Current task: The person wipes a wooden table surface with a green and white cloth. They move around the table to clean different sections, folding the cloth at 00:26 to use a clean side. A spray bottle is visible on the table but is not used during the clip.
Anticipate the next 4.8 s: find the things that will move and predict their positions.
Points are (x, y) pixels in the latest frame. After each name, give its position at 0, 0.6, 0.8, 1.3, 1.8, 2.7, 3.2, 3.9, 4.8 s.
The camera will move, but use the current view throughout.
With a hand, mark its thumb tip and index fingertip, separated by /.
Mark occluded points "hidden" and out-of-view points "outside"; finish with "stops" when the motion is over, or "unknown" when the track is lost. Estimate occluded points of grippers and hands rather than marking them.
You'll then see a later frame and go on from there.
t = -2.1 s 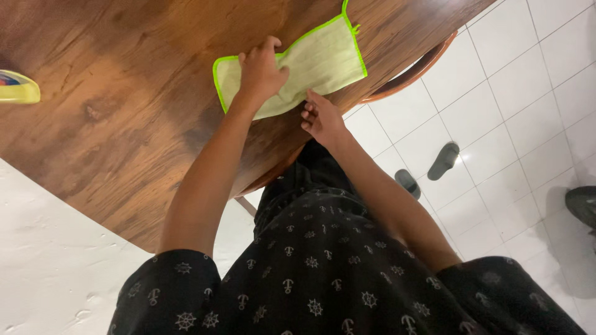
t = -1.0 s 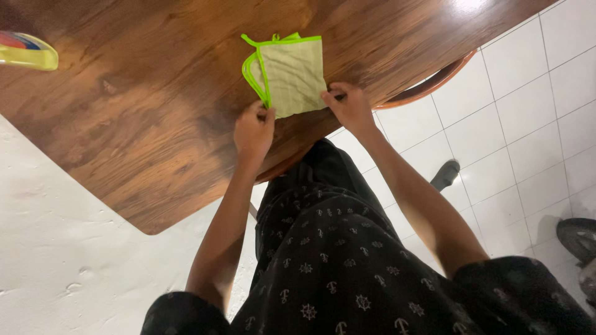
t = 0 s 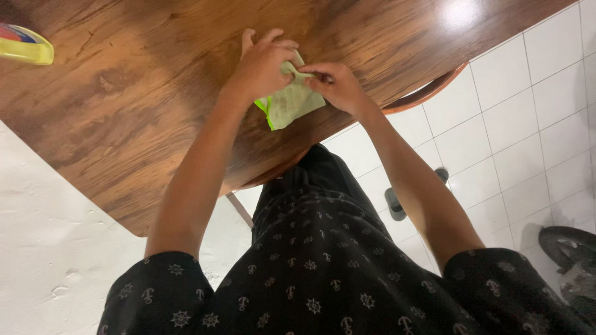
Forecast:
pale green cloth with bright green trim: (290, 91) (292, 92) (294, 92) (291, 90) (289, 89) (287, 98) (297, 93) (338, 82) (401, 43)
left hand: (291, 80)/(296, 70) (287, 80)/(284, 67) (283, 80)/(276, 71) (277, 63)/(268, 58) (255, 76)/(248, 73) (280, 117)/(267, 112) unknown
right hand: (307, 85)/(301, 73) (315, 104)/(316, 100) (314, 106)/(315, 101) (318, 95)/(323, 92) (319, 102)/(320, 97) (327, 99)/(329, 92) (289, 104)/(295, 77) (336, 102)/(337, 73) (413, 29)/(414, 23)

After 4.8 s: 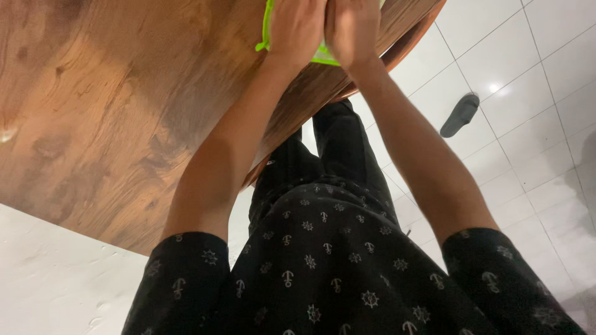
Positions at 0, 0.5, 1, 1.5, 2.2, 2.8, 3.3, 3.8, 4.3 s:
pale green cloth with bright green trim: (321, 23) outside outside outside outside outside outside hidden hidden

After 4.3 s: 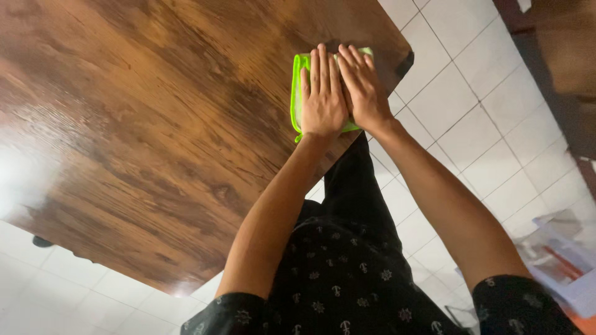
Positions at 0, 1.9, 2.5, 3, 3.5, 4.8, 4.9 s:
pale green cloth with bright green trim: (333, 91) (352, 78) (290, 171) (198, 263) (123, 257) (134, 274) (133, 263)
left hand: (340, 85)/(328, 53) (355, 67)/(339, 59) (284, 172)/(259, 171) (197, 264)/(175, 267) (115, 255)/(90, 259) (137, 273)/(112, 281) (137, 257)/(110, 266)
right hand: (345, 79)/(342, 55) (356, 59)/(347, 51) (286, 165)/(269, 151) (196, 265)/(175, 254) (118, 253)/(89, 250) (127, 277)/(103, 276) (128, 260)/(105, 259)

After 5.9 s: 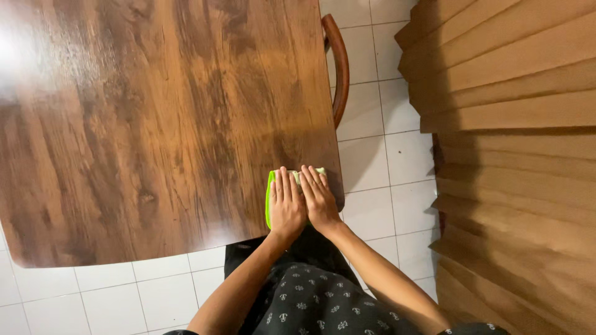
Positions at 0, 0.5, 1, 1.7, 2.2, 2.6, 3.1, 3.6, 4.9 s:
pale green cloth with bright green trim: (298, 197) (311, 125) (259, 45) (319, 74) (220, 148) (291, 197) (291, 38) outside outside
left hand: (300, 195)/(289, 172) (315, 120)/(301, 98) (259, 46)/(237, 32) (318, 75)/(294, 84) (217, 154)/(194, 157) (292, 192)/(280, 213) (291, 36)/(268, 42) outside outside
right hand: (305, 190)/(303, 171) (320, 113)/(315, 93) (256, 39)/(245, 19) (317, 70)/(296, 59) (211, 145)/(190, 144) (287, 197)/(270, 205) (283, 27)/(266, 27) outside outside

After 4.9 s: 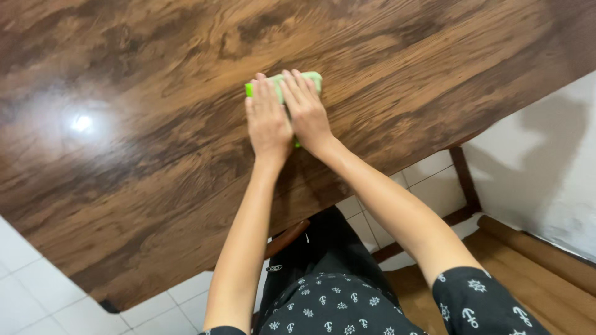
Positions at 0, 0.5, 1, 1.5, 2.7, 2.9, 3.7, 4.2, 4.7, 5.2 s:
pale green cloth with bright green trim: (285, 110) (244, 211) (313, 164) outside (463, 106) (403, 114) (345, 61) (323, 160) (187, 173) outside
left hand: (281, 110)/(267, 85) (247, 207)/(220, 198) (316, 159)/(290, 146) outside (450, 114)/(442, 91) (390, 125)/(373, 106) (334, 64)/(317, 38) (313, 167)/(294, 147) (192, 177)/(155, 182) outside
right hand: (287, 108)/(283, 84) (246, 210)/(236, 194) (318, 162)/(307, 146) outside (465, 99)/(463, 84) (404, 112)/(397, 91) (346, 54)/(336, 35) (318, 157)/(305, 142) (181, 178)/(155, 173) outside

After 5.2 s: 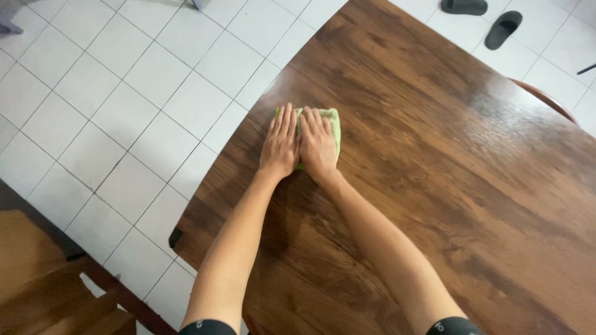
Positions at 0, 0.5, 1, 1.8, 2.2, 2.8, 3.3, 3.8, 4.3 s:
pale green cloth with bright green trim: (306, 138) (282, 99) (215, 227) (229, 278) (208, 230) (229, 290) (298, 295) (270, 188) (365, 198)
left hand: (302, 134)/(293, 109) (272, 97)/(263, 74) (207, 230)/(191, 213) (222, 272)/(208, 255) (200, 225)/(187, 208) (227, 292)/(203, 280) (299, 290)/(289, 267) (272, 185)/(257, 169) (367, 198)/(366, 174)
right hand: (303, 136)/(303, 115) (279, 96)/(280, 75) (212, 226)/(201, 210) (229, 270)/(223, 249) (205, 224)/(201, 203) (225, 291)/(216, 272) (300, 293)/(295, 272) (270, 187)/(265, 166) (370, 198)/(374, 179)

